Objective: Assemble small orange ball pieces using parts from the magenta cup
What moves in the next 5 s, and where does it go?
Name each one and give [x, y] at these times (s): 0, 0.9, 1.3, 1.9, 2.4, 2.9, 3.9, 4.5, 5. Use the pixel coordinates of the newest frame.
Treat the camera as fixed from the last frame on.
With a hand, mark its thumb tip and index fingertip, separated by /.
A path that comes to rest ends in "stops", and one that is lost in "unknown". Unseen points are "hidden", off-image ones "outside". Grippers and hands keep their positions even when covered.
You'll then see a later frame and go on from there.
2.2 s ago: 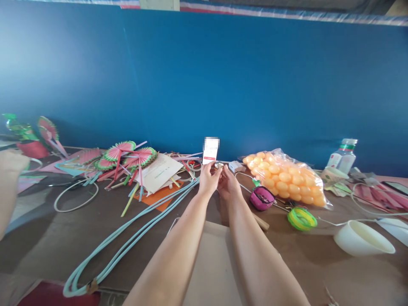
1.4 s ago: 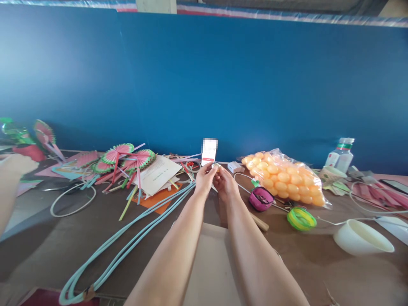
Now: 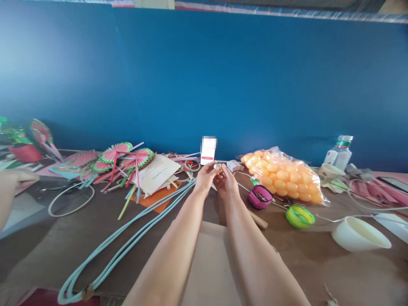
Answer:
small orange ball piece with metal ring: [217, 167] [201, 169] stops
wooden-handled hammer: [238, 205] [235, 203] [236, 199] [234, 185] stops
left hand: [221, 166]/[218, 162] [196, 163]/[197, 166] [195, 163]/[198, 166] [200, 163]/[199, 162] [199, 164]/[199, 162] [201, 164]/[199, 162] [198, 165]/[197, 164] stops
right hand: [222, 163]/[221, 166] [217, 184]/[220, 179] [218, 186]/[219, 183] [220, 173]/[218, 165] [222, 172]/[222, 165] [221, 172]/[221, 165] [219, 174]/[217, 167] stops

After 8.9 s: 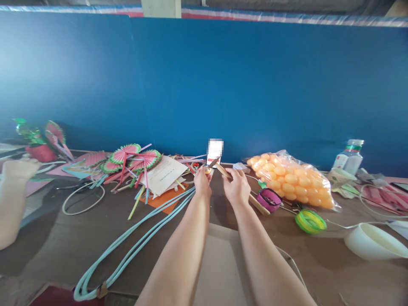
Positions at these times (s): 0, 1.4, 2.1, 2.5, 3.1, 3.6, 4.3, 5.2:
small orange ball piece with metal ring: [208, 171] [206, 169] [204, 170] [204, 172] [204, 173] [201, 174] [207, 172] [218, 170]
wooden-handled hammer: [240, 188] [240, 187] [239, 185] [239, 186] [240, 189] [243, 201] [242, 204] [245, 206]
left hand: [204, 166]/[205, 165] [198, 166]/[204, 167] [194, 166]/[204, 167] [193, 167]/[203, 168] [193, 168]/[202, 169] [192, 171]/[200, 171] [199, 166]/[208, 169] [215, 164]/[218, 163]
right hand: [226, 175]/[225, 169] [226, 175]/[226, 168] [224, 174]/[225, 167] [223, 175]/[222, 168] [224, 177]/[222, 170] [224, 188]/[223, 184] [224, 191]/[221, 188] [227, 170]/[223, 169]

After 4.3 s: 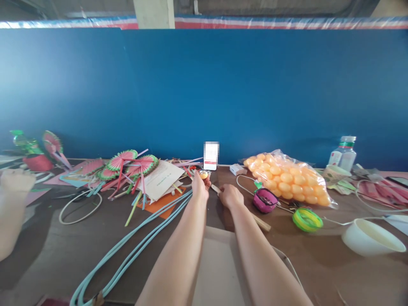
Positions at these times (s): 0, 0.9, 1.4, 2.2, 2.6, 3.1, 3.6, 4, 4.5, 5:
small orange ball piece with metal ring: [203, 175] [213, 173] [218, 173] [219, 173] [217, 173] [213, 173] [205, 173] [203, 172] stops
wooden-handled hammer: [238, 206] [241, 208] [241, 208] [241, 208] [241, 208] [241, 208] [239, 201] [241, 188] stops
left hand: [195, 169]/[204, 171] [210, 167]/[213, 166] [216, 168]/[219, 164] [218, 169]/[220, 165] [212, 166]/[217, 168] [209, 166]/[213, 168] [200, 168]/[204, 168] [199, 167]/[201, 165] [201, 167]/[202, 165] [195, 165]/[199, 168]
right hand: [221, 193]/[218, 190] [222, 172]/[219, 171] [223, 169]/[221, 170] [223, 171]/[220, 170] [223, 169]/[219, 172] [220, 174]/[218, 174] [225, 184]/[224, 180] [226, 174]/[225, 166] stops

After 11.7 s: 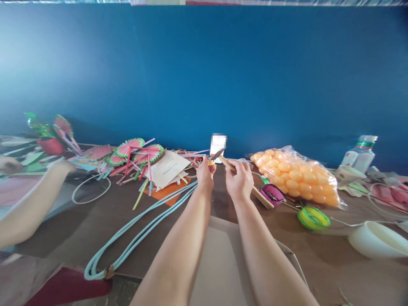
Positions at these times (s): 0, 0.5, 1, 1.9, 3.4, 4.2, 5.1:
small orange ball piece with metal ring: [210, 162] [211, 161] [210, 162] [208, 164] [226, 165] [230, 164] [223, 163]
wooden-handled hammer: [244, 181] [245, 180] [244, 180] [249, 195] [247, 201] stops
left hand: [205, 155]/[208, 159] [207, 158]/[209, 158] [207, 159]/[208, 159] [202, 161]/[205, 161] [226, 162]/[227, 162] [229, 163]/[229, 160] [222, 160]/[223, 161]
right hand: [230, 168]/[228, 162] [232, 167]/[230, 161] [231, 168]/[229, 161] [231, 180]/[229, 175] [229, 165]/[228, 163] [230, 164]/[229, 160] [272, 138]/[270, 140]

